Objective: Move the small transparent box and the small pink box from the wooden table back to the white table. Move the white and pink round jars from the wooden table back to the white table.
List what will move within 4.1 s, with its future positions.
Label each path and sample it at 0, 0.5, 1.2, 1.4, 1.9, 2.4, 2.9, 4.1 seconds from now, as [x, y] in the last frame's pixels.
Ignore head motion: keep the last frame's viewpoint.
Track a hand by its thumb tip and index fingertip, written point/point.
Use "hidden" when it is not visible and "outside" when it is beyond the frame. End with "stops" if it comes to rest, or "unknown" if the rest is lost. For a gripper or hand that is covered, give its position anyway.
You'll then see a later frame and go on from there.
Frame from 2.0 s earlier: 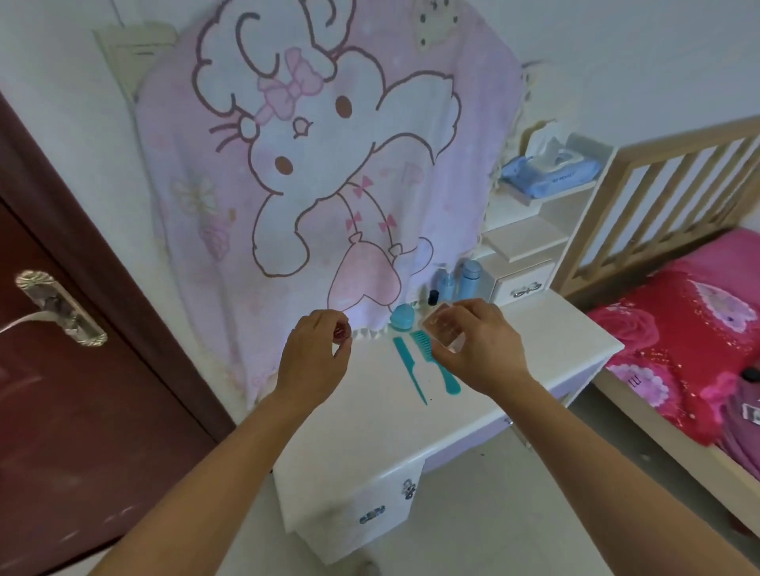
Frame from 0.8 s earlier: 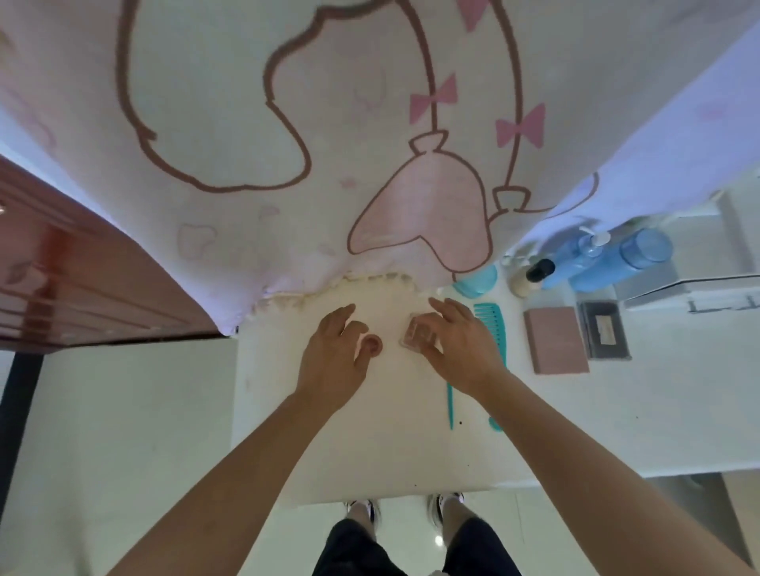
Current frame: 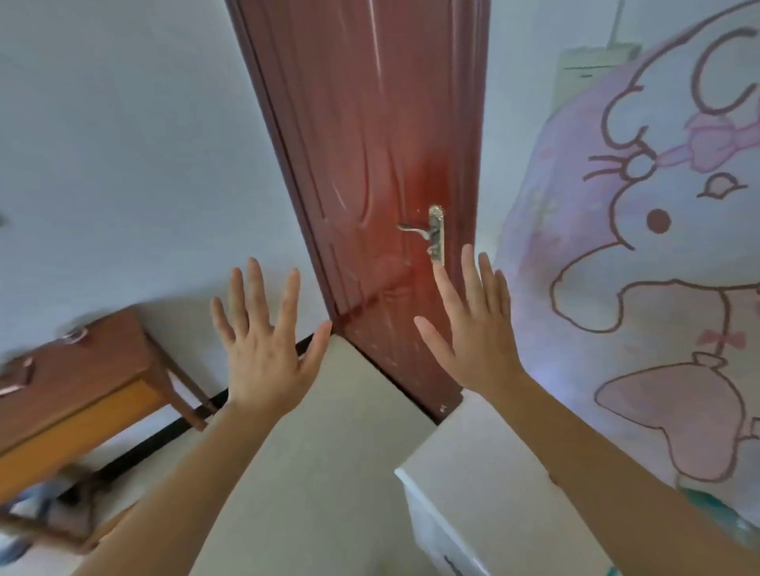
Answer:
white round jar: hidden outside outside outside outside outside [5, 376] [33, 257]
pink round jar: [74, 334] [74, 334] [74, 334] [74, 334] [74, 334] [74, 334] [72, 355] [100, 286]
left hand: [323, 323]/[289, 271] outside outside outside outside outside [2, 377]/[6, 366] [28, 267]/[42, 252]
right hand: [421, 315]/[441, 260] outside outside outside outside [37, 332]/[47, 311] [50, 360]/[55, 348] [55, 289]/[73, 271]

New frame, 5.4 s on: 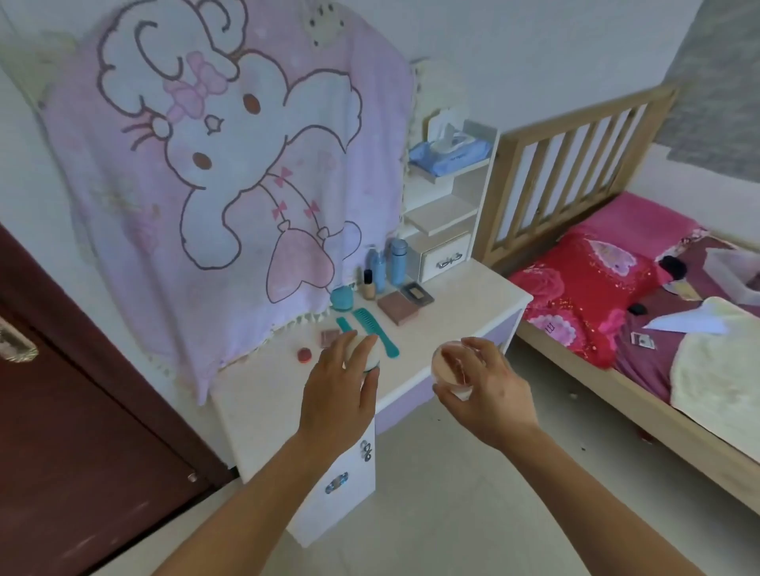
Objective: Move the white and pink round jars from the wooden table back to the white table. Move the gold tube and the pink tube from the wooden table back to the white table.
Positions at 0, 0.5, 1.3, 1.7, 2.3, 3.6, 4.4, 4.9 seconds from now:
white round jar: [366, 352] [430, 283] [446, 275] [443, 280] stops
pink round jar: [452, 365] [485, 295] [469, 274] [467, 274] hidden hidden hidden hidden
left hand: [375, 369]/[372, 338] [437, 295]/[433, 275] [454, 280]/[444, 270] [449, 279]/[440, 271] [362, 283]/[325, 282] unknown
right hand: [437, 387]/[446, 353] [477, 304]/[482, 283] [470, 277]/[465, 262] [467, 271]/[464, 262] [372, 262]/[358, 257] unknown

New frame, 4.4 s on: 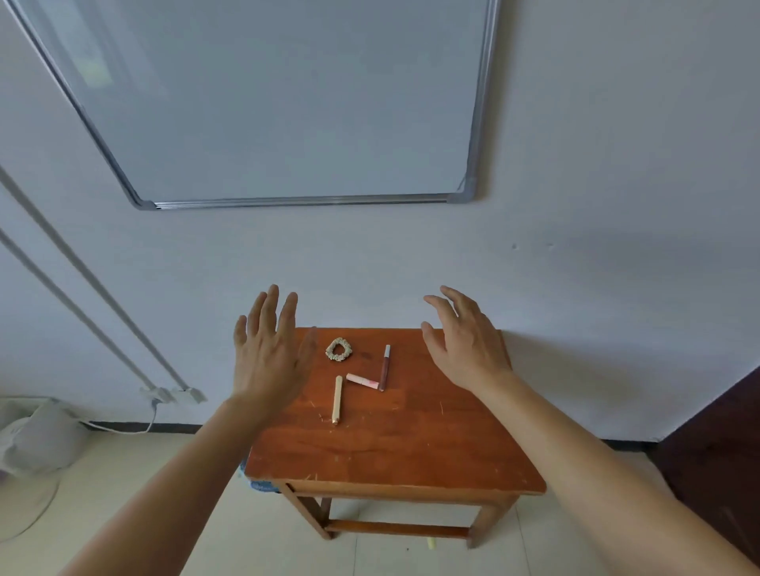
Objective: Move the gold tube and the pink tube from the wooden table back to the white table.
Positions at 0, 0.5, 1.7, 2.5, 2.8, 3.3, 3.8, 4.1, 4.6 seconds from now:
gold tube: [337, 399] [337, 399] [416, 326] hidden hidden hidden hidden hidden hidden
pink tube: [362, 381] [362, 381] [482, 354] hidden hidden hidden hidden hidden hidden
left hand: [312, 329]/[290, 295] [340, 381]/[327, 364] [399, 332]/[402, 318] unknown
right hand: [428, 325]/[431, 299] [382, 363]/[381, 346] [487, 371]/[492, 366] unknown

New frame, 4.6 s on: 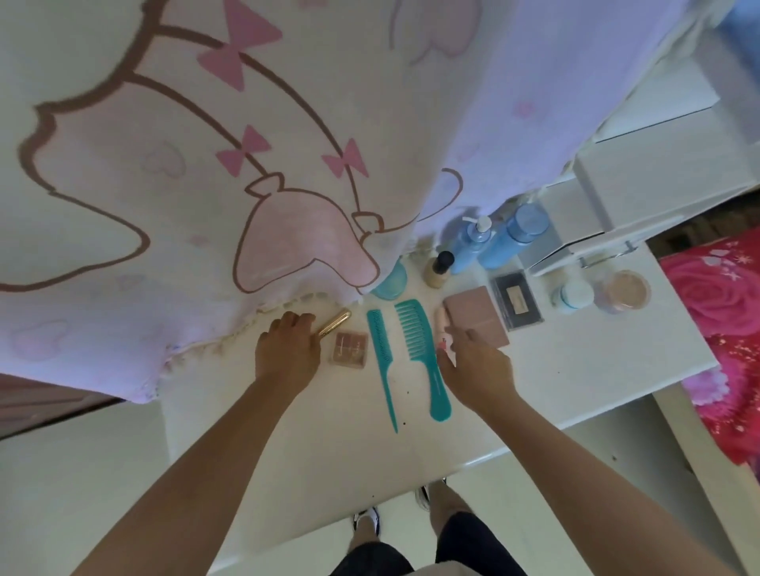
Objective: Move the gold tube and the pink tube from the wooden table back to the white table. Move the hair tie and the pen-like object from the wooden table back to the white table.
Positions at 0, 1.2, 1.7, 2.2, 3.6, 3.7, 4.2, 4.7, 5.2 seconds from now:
gold tube: [332, 324] hidden hidden hidden hidden hidden hidden [291, 392] [291, 392]

